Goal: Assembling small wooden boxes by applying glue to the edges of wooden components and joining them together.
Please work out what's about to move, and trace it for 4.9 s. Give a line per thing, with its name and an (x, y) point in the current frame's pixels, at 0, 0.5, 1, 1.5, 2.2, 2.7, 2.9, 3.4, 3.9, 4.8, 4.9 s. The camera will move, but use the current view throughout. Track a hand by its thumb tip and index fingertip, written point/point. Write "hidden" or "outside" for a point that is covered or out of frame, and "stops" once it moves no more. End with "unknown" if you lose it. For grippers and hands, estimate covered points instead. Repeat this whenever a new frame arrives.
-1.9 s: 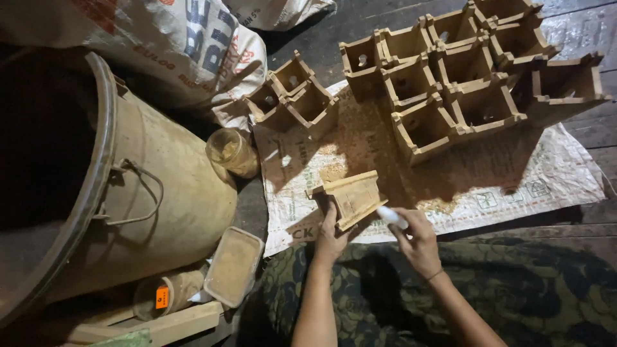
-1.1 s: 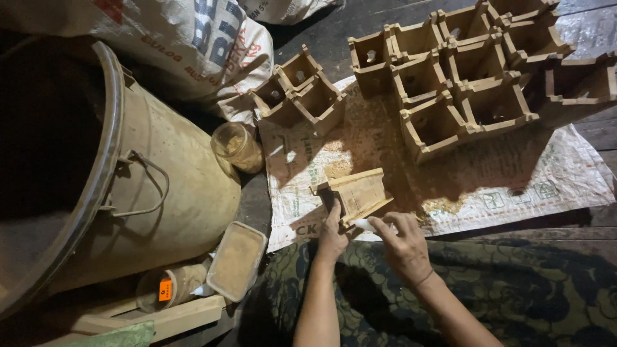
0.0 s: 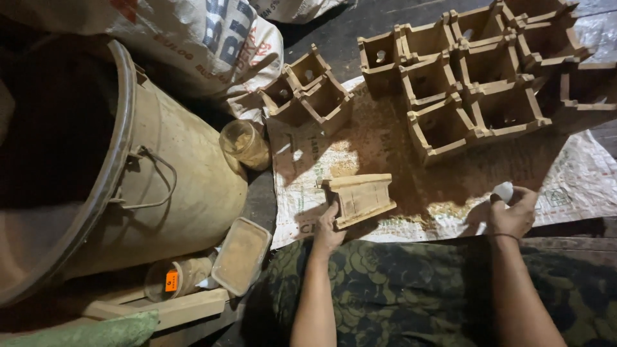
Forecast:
small wooden box: (360, 199) (353, 194) (339, 180) (343, 183) (352, 187) (360, 191) (361, 192) (364, 194) stops
left hand: (352, 225)/(337, 203) (351, 219)/(329, 191) (343, 201)/(353, 173) (341, 198)/(303, 171) (347, 191)/(315, 168) (358, 197)/(326, 169) (359, 196)/(327, 169) (361, 197)/(330, 169) (362, 202)/(337, 172) (376, 222)/(341, 173) (374, 223)/(339, 170)
right hand: (500, 197)/(513, 190) (500, 211)/(510, 194) (512, 206)/(536, 186) (441, 206)/(449, 190) (414, 200)/(413, 201) (395, 210)/(397, 211) (384, 212)/(389, 208) (402, 198)/(403, 193) (446, 202)/(444, 197) (394, 174)/(394, 168) (394, 175)/(393, 165)

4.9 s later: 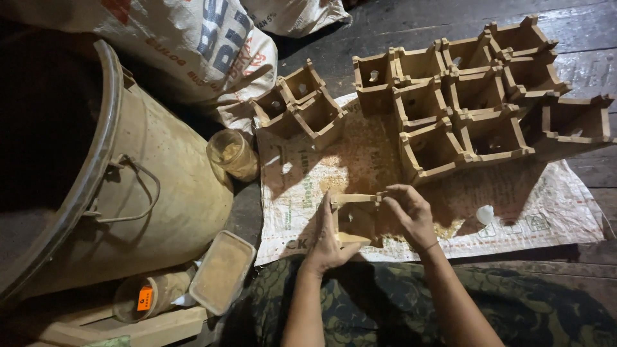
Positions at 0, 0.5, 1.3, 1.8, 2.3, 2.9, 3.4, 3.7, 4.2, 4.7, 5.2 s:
small wooden box: (357, 219) (355, 222) (350, 220) (357, 228) (356, 243) (366, 264) (366, 260) stops
left hand: (363, 246)/(330, 191) (360, 252)/(329, 191) (357, 248)/(324, 193) (359, 258)/(332, 197) (365, 269)/(320, 217) (373, 300)/(335, 230) (370, 294)/(334, 228) (369, 292)/(337, 228) (372, 296)/(334, 227) (375, 291)/(335, 227) (367, 290)/(333, 228)
right hand: (383, 198)/(383, 188) (413, 196)/(416, 188) (417, 216)/(419, 217) (388, 211)/(387, 210) (431, 249)/(427, 247) (403, 240)/(403, 236) (393, 235)/(392, 235) (391, 238)/(391, 232) (391, 232)/(391, 221) (395, 226)/(394, 220) (393, 233)/(396, 224)

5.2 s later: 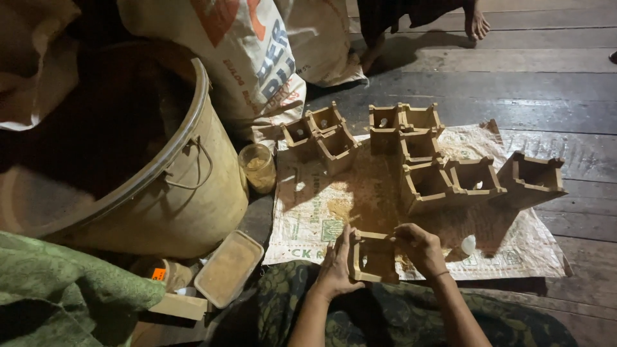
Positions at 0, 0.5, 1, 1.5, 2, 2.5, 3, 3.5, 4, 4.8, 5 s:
small wooden box: (374, 256) (370, 255) (369, 255) (367, 251) (365, 252) (364, 251) (364, 251) (362, 251) (346, 231) (356, 231) (360, 231)
left hand: (368, 285)/(346, 224) (367, 279)/(347, 226) (365, 279)/(348, 226) (365, 276)/(344, 225) (365, 278)/(343, 227) (360, 280)/(339, 228) (360, 278)/(339, 227) (361, 277)/(340, 226) (353, 256)/(323, 216) (354, 248)/(334, 210) (352, 247)/(337, 209)
right hand: (393, 241)/(396, 234) (392, 235)/(393, 232) (392, 243)/(388, 225) (401, 234)/(404, 218) (424, 267)/(425, 260) (420, 268)/(420, 262) (418, 271)/(418, 264) (417, 270)/(418, 264) (430, 279)/(428, 261) (406, 249)/(407, 234) (391, 226)/(388, 218)

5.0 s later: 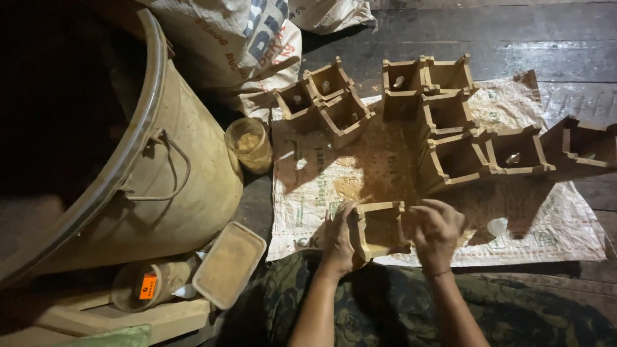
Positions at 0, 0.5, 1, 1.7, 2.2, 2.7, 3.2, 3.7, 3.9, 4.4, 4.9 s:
small wooden box: (381, 229) (371, 233) (377, 231) (378, 230) (381, 232) (380, 233) (373, 235) (378, 238) (378, 237) (367, 220) (372, 219)
left hand: (371, 247)/(353, 204) (381, 251)/(361, 203) (363, 229)/(364, 202) (375, 234)/(366, 206) (374, 248)/(353, 203) (373, 240)/(357, 202) (380, 249)/(361, 200) (374, 252)/(364, 206) (375, 248)/(364, 206) (386, 238)/(344, 200) (373, 237)/(344, 195)
right hand: (415, 217)/(413, 209) (374, 218)/(371, 219) (386, 233)/(368, 221) (382, 230)/(367, 221) (415, 232)/(416, 217) (425, 239)/(423, 230) (369, 221)/(370, 219) (361, 221)/(365, 208) (361, 210)/(364, 198) (434, 210)/(436, 206) (433, 244)/(427, 242)

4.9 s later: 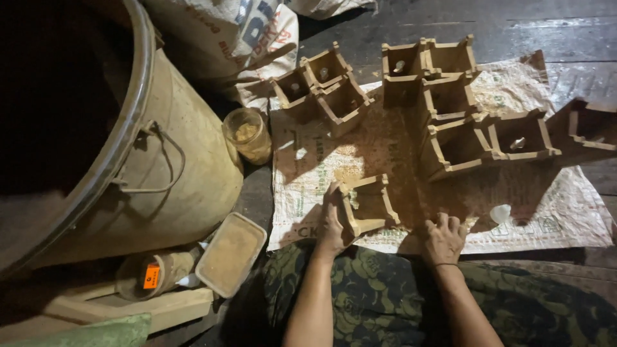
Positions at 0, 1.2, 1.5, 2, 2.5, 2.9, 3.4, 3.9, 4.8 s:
small white glue bottle: (499, 213) (499, 213) (499, 213) (499, 213) (499, 213) (499, 213) (499, 213) (499, 217) (404, 228)
left hand: (370, 223)/(340, 182) (360, 211)/(343, 183) (357, 207)/(350, 183) (365, 222)/(339, 178) (373, 232)/(338, 175) (375, 232)/(343, 174) (365, 234)/(334, 178) (365, 229)/(333, 181) (359, 223)/(326, 183)
right hand: (432, 230)/(427, 228) (377, 241)/(354, 233) (380, 242)/(352, 235) (416, 237)/(418, 228) (414, 231)/(414, 228) (388, 224)/(392, 212) (393, 211)/(395, 206) (481, 216)/(513, 205) (406, 233)/(409, 219)

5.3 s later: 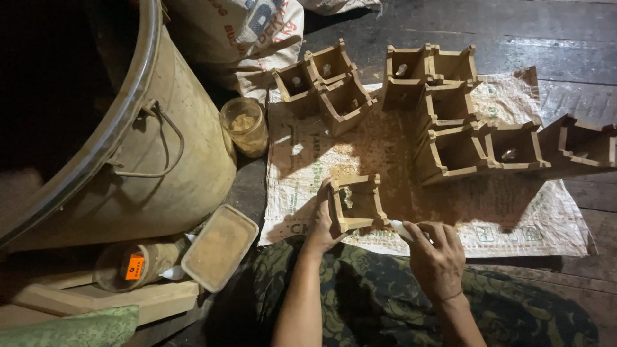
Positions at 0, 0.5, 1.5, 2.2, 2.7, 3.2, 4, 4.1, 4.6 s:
small white glue bottle: (402, 229) (401, 230) (394, 191) (399, 189) (368, 196) (356, 198) (378, 225) (371, 228) (356, 233)
left hand: (360, 220)/(333, 179) (360, 221)/(333, 179) (361, 230)/(335, 177) (361, 227)/(333, 177) (346, 217)/(339, 186) (346, 218)/(341, 183) (355, 212)/(334, 178) (358, 216)/(333, 177) (356, 218)/(331, 178)
right hand: (407, 230)/(406, 224) (408, 229)/(403, 226) (405, 198)/(396, 187) (404, 196)/(404, 188) (373, 198)/(374, 192) (374, 200)/(363, 197) (377, 225)/(382, 220) (377, 228)/(377, 223) (374, 227)/(365, 226)

